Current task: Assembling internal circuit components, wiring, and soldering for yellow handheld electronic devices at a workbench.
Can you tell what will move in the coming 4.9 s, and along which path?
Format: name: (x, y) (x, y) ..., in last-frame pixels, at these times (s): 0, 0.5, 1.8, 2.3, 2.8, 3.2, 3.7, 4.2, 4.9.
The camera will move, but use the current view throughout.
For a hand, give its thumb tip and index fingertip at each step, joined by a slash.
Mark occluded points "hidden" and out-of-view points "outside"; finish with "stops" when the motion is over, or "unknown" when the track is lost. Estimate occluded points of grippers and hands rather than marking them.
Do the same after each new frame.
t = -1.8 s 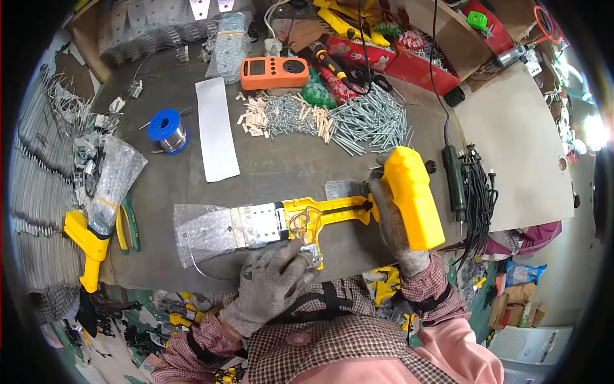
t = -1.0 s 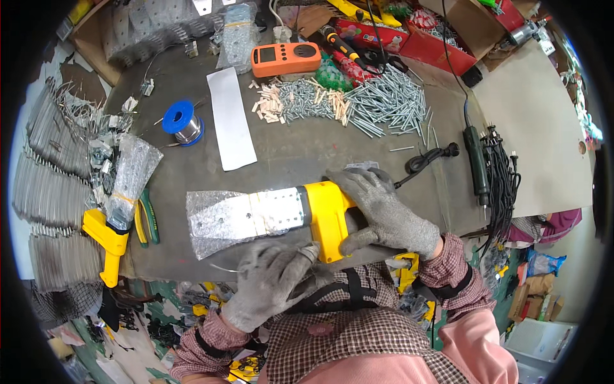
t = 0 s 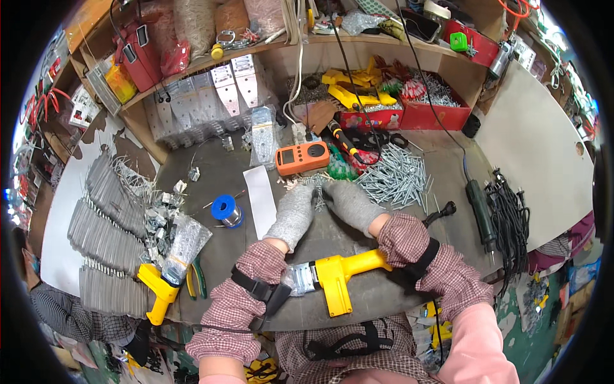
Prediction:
yellow tool with bubble-wrapped blade and cord: (315, 275) (315, 275) (316, 276) (317, 276) (316, 276) (316, 276) (316, 276) (328, 289) (313, 277)
yellow plastic housing cover: (343, 269) (343, 269) (342, 272) (344, 271) (344, 271) (344, 271) (344, 271) (341, 283) (340, 272)
left hand: (310, 200)/(312, 189) (297, 235)/(297, 224) (322, 329)/(333, 317) (322, 330)/(335, 316) (321, 213)/(315, 192) (313, 204)/(311, 195) (312, 209)/(313, 196) (381, 250)/(380, 244) (316, 229)/(322, 218)
right hand: (329, 199)/(329, 194) (340, 232)/(340, 225) (356, 318)/(347, 310) (356, 316)/(349, 309) (324, 195)/(318, 192) (329, 191)/(325, 191) (392, 256)/(387, 244) (388, 268)/(387, 254) (376, 273)/(375, 248)

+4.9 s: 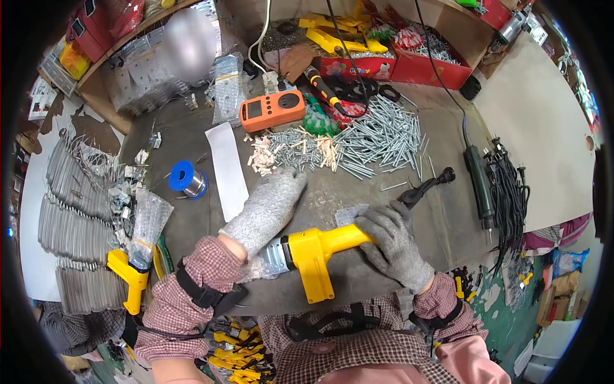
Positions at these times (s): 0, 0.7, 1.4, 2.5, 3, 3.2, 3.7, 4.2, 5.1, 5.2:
yellow tool with bubble-wrapped blade and cord: (289, 252) (290, 255) (290, 255) (297, 257) (287, 254) (285, 254) (287, 248) (287, 249) (291, 238) (289, 240)
yellow plastic housing cover: (320, 246) (328, 248) (328, 248) (324, 248) (336, 244) (338, 243) (356, 240) (359, 238) (358, 228) (358, 231)
dark green electric screwdriver: (480, 184) (480, 184) (480, 184) (480, 184) (501, 167) (457, 188) (437, 228) (419, 196) (326, 346) (298, 348)
left hand: (292, 192)/(299, 179) (293, 237)/(306, 212) (388, 181)/(391, 171) (322, 248)/(333, 225) (334, 262)/(348, 223) (339, 256)/(350, 219) (356, 255)/(363, 221) (349, 257)/(357, 223) (360, 238)/(360, 214) (362, 233)/(359, 217)
right hand: (363, 246)/(362, 218) (418, 206)/(419, 185) (399, 244)/(400, 235) (416, 218)/(419, 192) (506, 168)/(493, 150) (508, 197)/(455, 148) (455, 276)/(401, 238) (460, 238)/(415, 179) (414, 382)/(322, 330) outside/(300, 328)

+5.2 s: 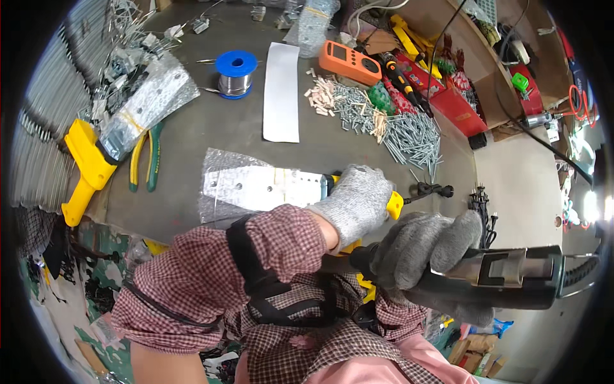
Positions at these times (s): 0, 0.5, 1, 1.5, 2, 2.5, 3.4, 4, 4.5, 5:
yellow tool with bubble-wrapped blade and cord: (323, 188) (328, 195) (325, 191) (324, 188) (327, 190) (357, 197) (325, 192) (339, 184) stops
yellow plastic housing cover: (390, 204) (395, 212) (393, 202) (392, 203) (397, 196) (393, 199) (360, 188) (379, 184) (385, 185) (375, 178)
dark green electric screwdriver: (465, 274) (445, 288) (432, 256) (460, 266) (465, 249) (451, 200) (432, 188) (443, 208) (446, 210) (430, 212)
left hand: (386, 209)/(385, 194) (385, 217)/(382, 198) (382, 209)/(386, 191) (380, 217)/(382, 196) (382, 212)/(383, 191) (343, 221)/(346, 173) (298, 235)/(284, 208) (294, 226)/(291, 196) (292, 225)/(290, 195) (301, 234)/(290, 207)
right hand: (482, 324)/(443, 260) (401, 303)/(381, 279) (449, 288)/(416, 283) (437, 286)/(414, 278) (417, 275)/(400, 261) (465, 206)/(460, 191) (459, 197)/(449, 186) (469, 218)/(464, 201) (464, 217)/(457, 205) (463, 221)/(452, 209)

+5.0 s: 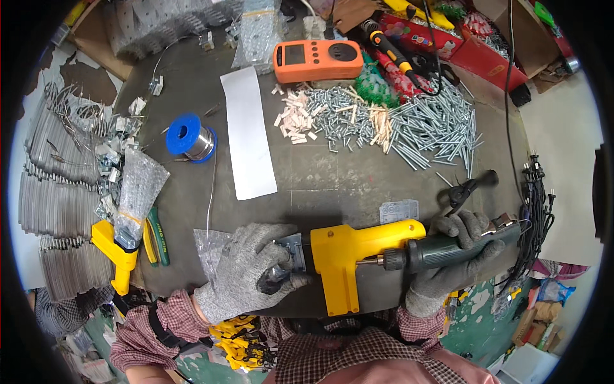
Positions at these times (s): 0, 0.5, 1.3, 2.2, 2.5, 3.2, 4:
yellow tool with bubble-wrapped blade and cord: (309, 252) (307, 248) (277, 270) (314, 338) stops
yellow plastic housing cover: (345, 248) (339, 242) (278, 315) outside stops
dark green electric screwdriver: (451, 248) (450, 246) (457, 217) (496, 150) (508, 212) (510, 221) (510, 221)
white-backed sheet of green stickers: (248, 132) (248, 132) (248, 132) (236, 123) (254, 131) (241, 230) (207, 158)
left hand: (303, 282)/(283, 263) (307, 281)/(290, 255) (329, 256)/(327, 210) (283, 161)/(248, 134) (272, 181)/(258, 155) (180, 203)/(204, 165) (222, 198)/(213, 170)
right hand: (501, 244)/(488, 227) (496, 245)/(495, 219) (388, 287)/(372, 194) (486, 192)/(498, 144) (500, 224)/(519, 204) (233, 213)/(258, 179) (234, 196)/(226, 176)

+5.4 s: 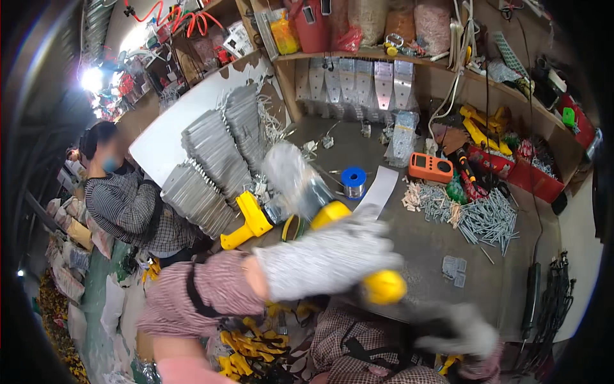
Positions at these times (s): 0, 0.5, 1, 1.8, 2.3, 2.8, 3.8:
yellow tool with bubble-wrapped blade and cord: (324, 213) (247, 172) (278, 176) stops
yellow plastic housing cover: (341, 226) (246, 169) (267, 187) stops
bubble-wrapped metal blade: (403, 137) (403, 137) (402, 137) (394, 268) (397, 270) (400, 268) hidden
black plastic ring: hidden hidden hidden hidden (503, 171) (460, 266) hidden
left hand: (361, 273)/(383, 265) (285, 194)/(298, 187) (414, 148)/(396, 130) (419, 296)/(428, 265) (435, 291)/(451, 280) (440, 292)/(447, 282) (422, 311)/(432, 286)
right hand: (425, 343)/(421, 313) (365, 318)/(353, 305) (362, 322)/(350, 298) (494, 204)/(492, 197) (497, 177)/(502, 173) (461, 277)/(464, 275) (483, 127)/(482, 118)

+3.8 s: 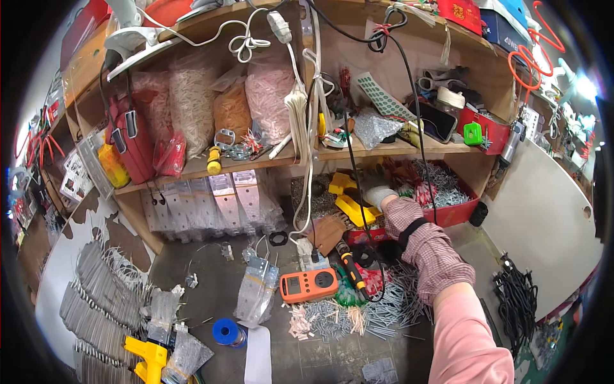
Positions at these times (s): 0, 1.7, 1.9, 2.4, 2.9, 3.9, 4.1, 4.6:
yellow plastic housing half: (376, 185) (383, 184) (425, 253) (389, 383) outside outside outside outside
left hand: outside outside/(377, 377) outside/(363, 378) (364, 379)/(360, 363) (379, 337)/(380, 323) (393, 379)/(404, 368) outside/(404, 370) outside/(387, 378)
right hand: (358, 188)/(355, 178) (422, 175)/(417, 167) (465, 236)/(460, 230) (419, 353)/(420, 341) (418, 365)/(419, 356) outside outside (426, 363)/(429, 353)

